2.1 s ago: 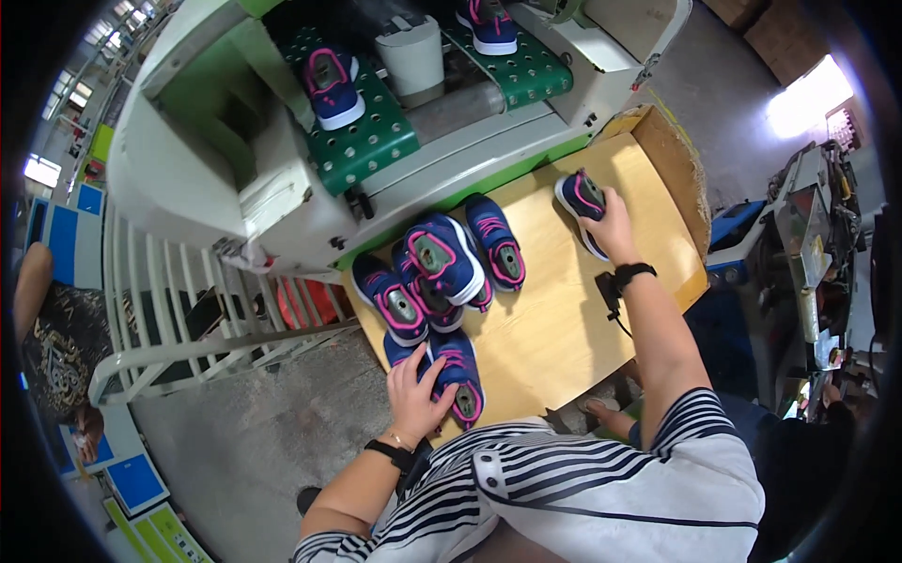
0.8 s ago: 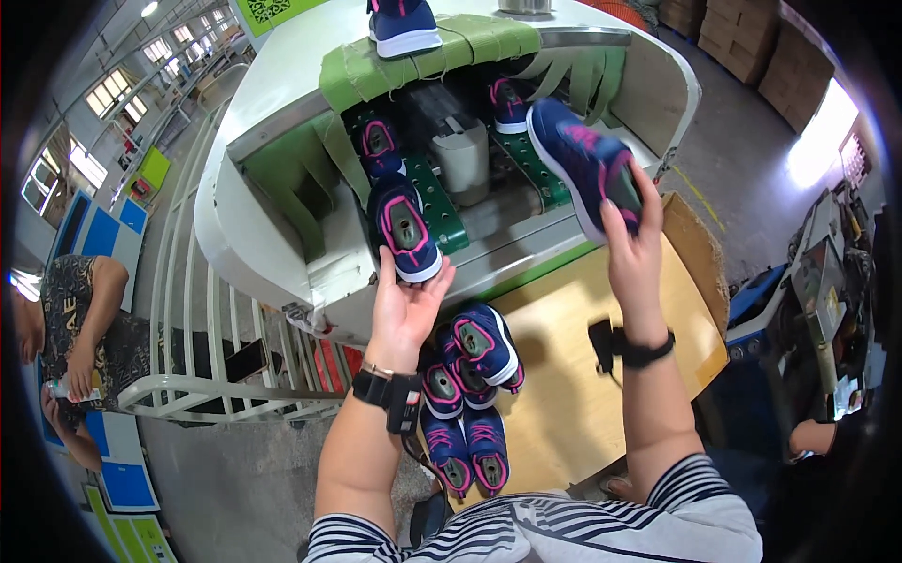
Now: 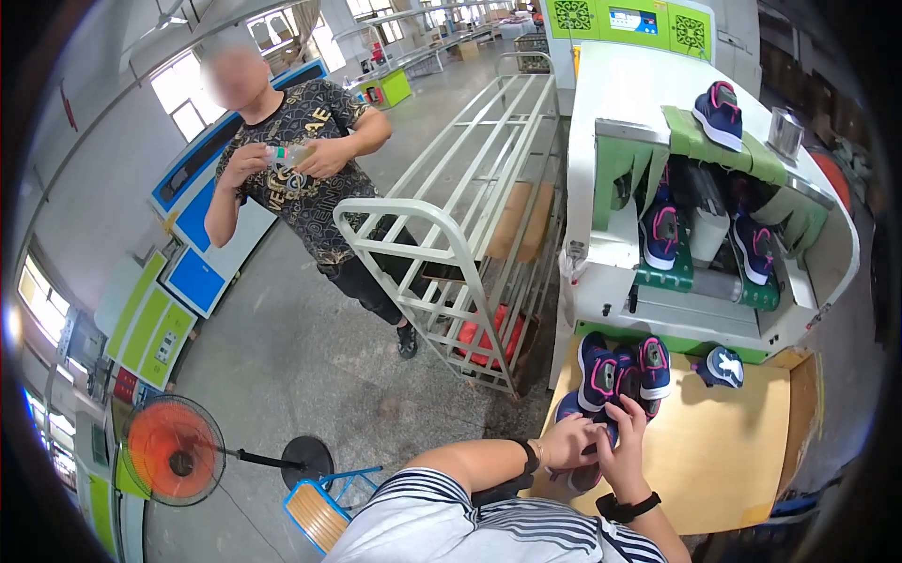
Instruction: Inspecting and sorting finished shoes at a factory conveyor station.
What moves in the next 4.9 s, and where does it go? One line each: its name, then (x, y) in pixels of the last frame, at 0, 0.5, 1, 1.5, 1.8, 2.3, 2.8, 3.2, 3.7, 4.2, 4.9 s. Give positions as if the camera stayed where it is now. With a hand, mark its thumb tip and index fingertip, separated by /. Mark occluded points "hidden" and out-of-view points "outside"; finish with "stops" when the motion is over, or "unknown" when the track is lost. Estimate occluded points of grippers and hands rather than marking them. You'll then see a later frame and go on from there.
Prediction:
navy and pink sneaker: (720, 369) (720, 369) (707, 403) (676, 385) (675, 388) (675, 388) (675, 388) (675, 388) (675, 388) (699, 379) (735, 364)
navy and pink sneaker: hidden hidden hidden hidden hidden hidden (758, 409) (758, 409) (738, 399) (696, 367) (671, 213)
left hand: (599, 455)/(607, 433) (589, 449)/(599, 431) (584, 451)/(593, 426) (601, 453)/(609, 429) (604, 452)/(610, 429) (602, 451)/(609, 428) (600, 455)/(608, 431) (590, 456)/(599, 433) (609, 444)/(620, 420) (691, 388)/(698, 340) (675, 228)/(652, 194)
right hand: (602, 433)/(609, 408) (628, 438)/(646, 416) (666, 424)/(698, 409) (665, 407)/(687, 378) (603, 482)/(631, 447) (589, 499)/(615, 455) (583, 504)/(610, 463) (723, 427)/(746, 412) (729, 424)/(751, 406) (719, 396)/(738, 374) (741, 389)/(760, 377)

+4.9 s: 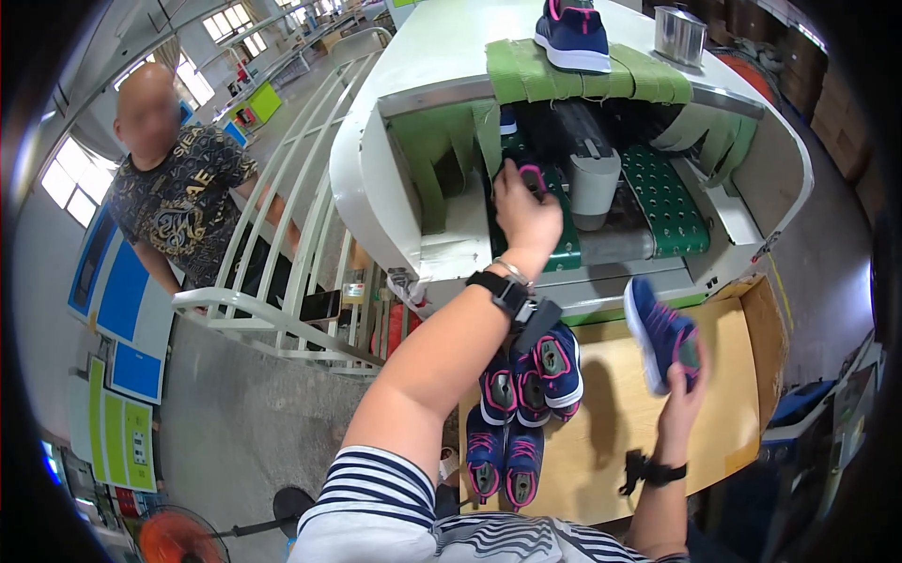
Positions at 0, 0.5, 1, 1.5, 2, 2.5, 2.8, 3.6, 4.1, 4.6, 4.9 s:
navy and pink sneaker: (662, 335) (675, 179) (646, 147) (646, 147) (646, 147) (646, 147) hidden hidden hidden hidden hidden
navy and pink sneaker: (527, 183) (508, 179) (508, 179) (508, 179) (508, 179) (508, 179) hidden hidden hidden hidden hidden
navy and pink sneaker: hidden hidden hidden (670, 327) (679, 342) (690, 375) (603, 353) (599, 360) stops
left hand: (544, 194)/(504, 160) (543, 452)/(567, 421) (533, 481)/(546, 452) (527, 480)/(540, 452) (631, 306)/(606, 176) (510, 448)/(511, 407) (514, 460)/(516, 421) (450, 470)/(441, 452) (410, 499)/(402, 498) (451, 436)/(447, 432) (517, 460)/(518, 451)
right hand: (676, 365)/(699, 341) (673, 229)/(682, 195) (564, 492)/(576, 460) (568, 471)/(580, 452) (646, 360)/(682, 337) (688, 380)/(710, 363) (603, 369)/(627, 341) (516, 454)/(512, 441) (499, 455)/(492, 432) (482, 473)/(479, 449) (557, 446)/(562, 435)

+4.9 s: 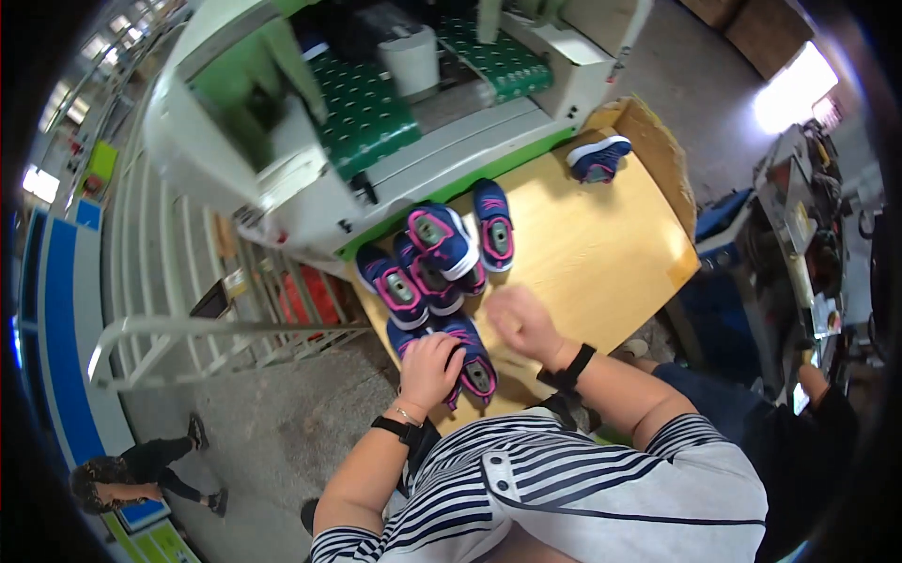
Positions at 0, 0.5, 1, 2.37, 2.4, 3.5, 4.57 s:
navy and pink sneaker: (598, 158) (593, 157) (565, 266) (497, 10) (506, 18) (460, 1) (460, 1)
navy and pink sneaker: (441, 239) (441, 239) (441, 239) (342, 85) (363, 81) (328, 46) (328, 46)
navy and pink sneaker: hidden hidden hidden hidden hidden (541, 181) (529, 215)
left hand: (461, 354)/(458, 345) (461, 366)/(456, 354) (475, 349)/(469, 342) (381, 81)/(343, 79) (395, 82)/(358, 80) (478, 352)/(464, 330) (483, 349)/(467, 327)
right hand: (490, 321)/(488, 307) (576, 158)/(593, 168) (567, 295)/(578, 270) (511, 37)/(534, 13) (506, 33)/(528, 10) (522, 198)/(575, 187) (515, 379)/(520, 316)

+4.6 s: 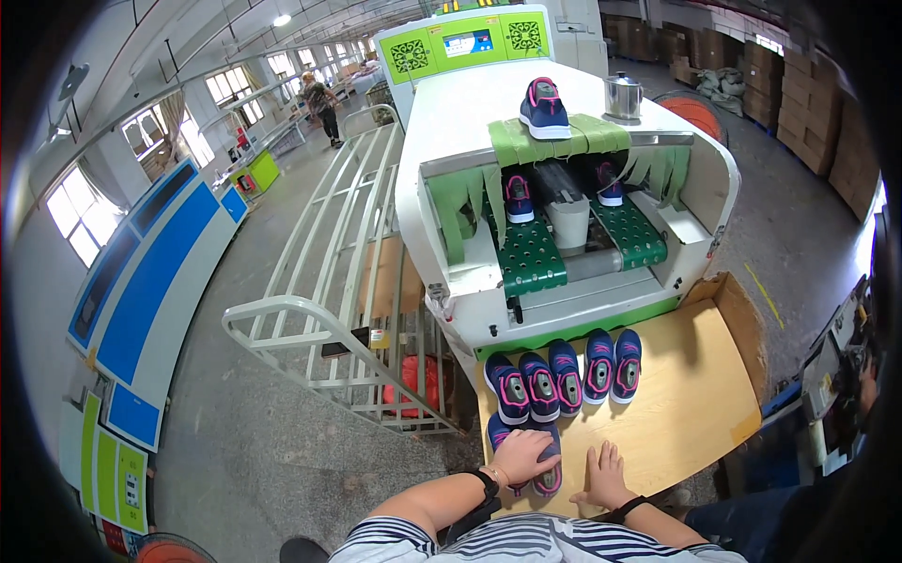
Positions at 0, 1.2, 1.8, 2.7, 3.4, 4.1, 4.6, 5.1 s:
navy and pink sneaker: (626, 365) (626, 365) (626, 365) (626, 365) (626, 365) (626, 365) (627, 357) (653, 319)
navy and pink sneaker: hidden (697, 390) (697, 390) (702, 387) (649, 416) (521, 388) (546, 249) (533, 222)
left hand: (557, 459)/(551, 440) (556, 459)/(549, 442) (557, 459)/(550, 441) (561, 459)/(552, 444) (590, 439)/(590, 412) (514, 409)/(501, 373) (553, 257)/(529, 230) (557, 378)/(559, 340)
right hand: (570, 502)/(594, 450) (569, 502)/(593, 450) (574, 495)/(593, 451) (671, 388)/(696, 365) (640, 438)/(660, 420) (550, 470)/(549, 461) (623, 380)/(636, 356) (668, 340)/(686, 325)

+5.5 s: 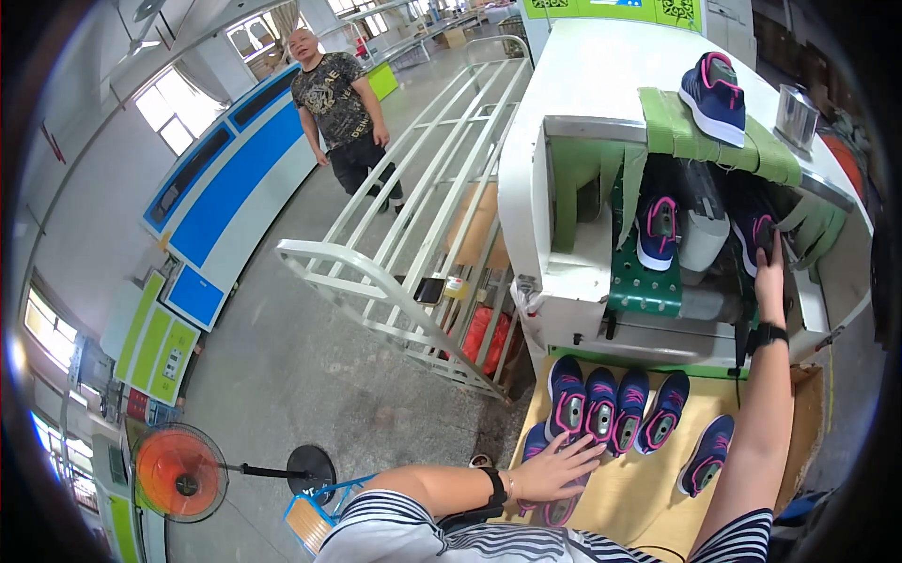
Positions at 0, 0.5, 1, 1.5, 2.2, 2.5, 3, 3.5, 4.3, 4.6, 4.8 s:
navy and pink sneaker: (662, 411) (662, 411) (662, 411) (673, 404) (735, 229) (735, 229) (735, 229) (735, 229) hidden hidden hidden
navy and pink sneaker: (706, 453) (712, 445) (653, 413) (632, 253) (654, 233) (654, 233) (654, 233) (654, 233) hidden hidden hidden
navy and pink sneaker: hidden hidden hidden (737, 437) (737, 437) (700, 479) (656, 441) (646, 295) hidden hidden hidden
navy and pink sneaker: (629, 410) (629, 410) (629, 410) (629, 410) (629, 410) (629, 410) (629, 410) (629, 401) (741, 263) hidden hidden
left hand: (579, 489)/(598, 461) (571, 472)/(587, 451) (640, 437)/(630, 359) (638, 232)/(631, 209) (565, 486)/(589, 452) (562, 475)/(582, 452) (621, 481)/(632, 411) (660, 297)/(627, 248) (649, 250)/(654, 242) (574, 464)/(608, 463) (550, 466)/(578, 480)
right hand: (759, 247)/(768, 229) (681, 451)/(712, 443) (613, 472)/(659, 431) (673, 425)/(705, 409) (737, 390)/(745, 401) (724, 463)/(712, 459) (608, 486)/(676, 449) (632, 415)/(656, 402) (624, 492)/(651, 487) (481, 562)/outside outside

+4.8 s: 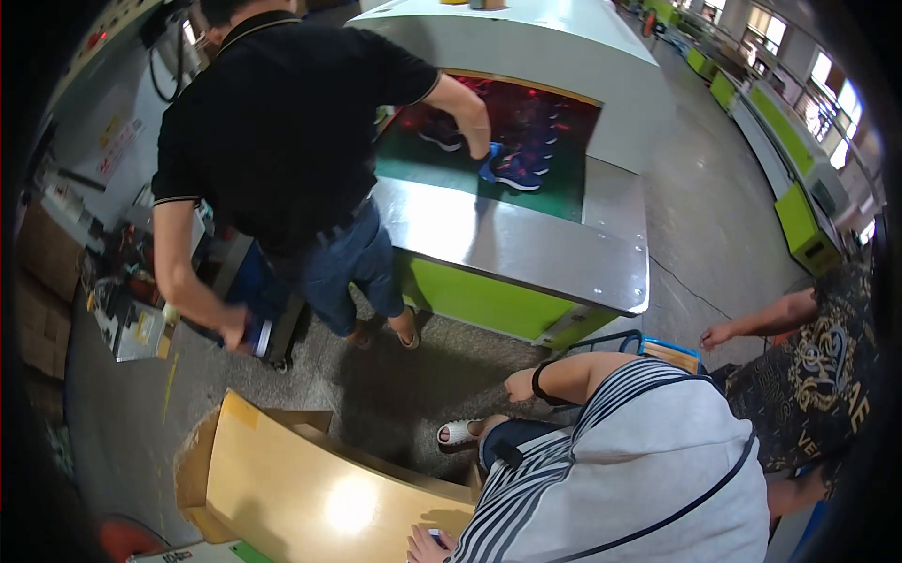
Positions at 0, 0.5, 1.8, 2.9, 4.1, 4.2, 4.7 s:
left hand: (443, 532)/(415, 520) (430, 531)/(409, 528) (427, 514)/(414, 514) (425, 518)/(411, 516) (424, 510)/(412, 509) (422, 516)/(411, 514) (421, 519)/(409, 518)
right hand: (515, 401)/(518, 398) (576, 422)/(576, 419) (603, 409)/(604, 405) (603, 414)/(603, 411) (588, 416)/(588, 412) (583, 414)/(585, 410) (592, 424)/(593, 420)

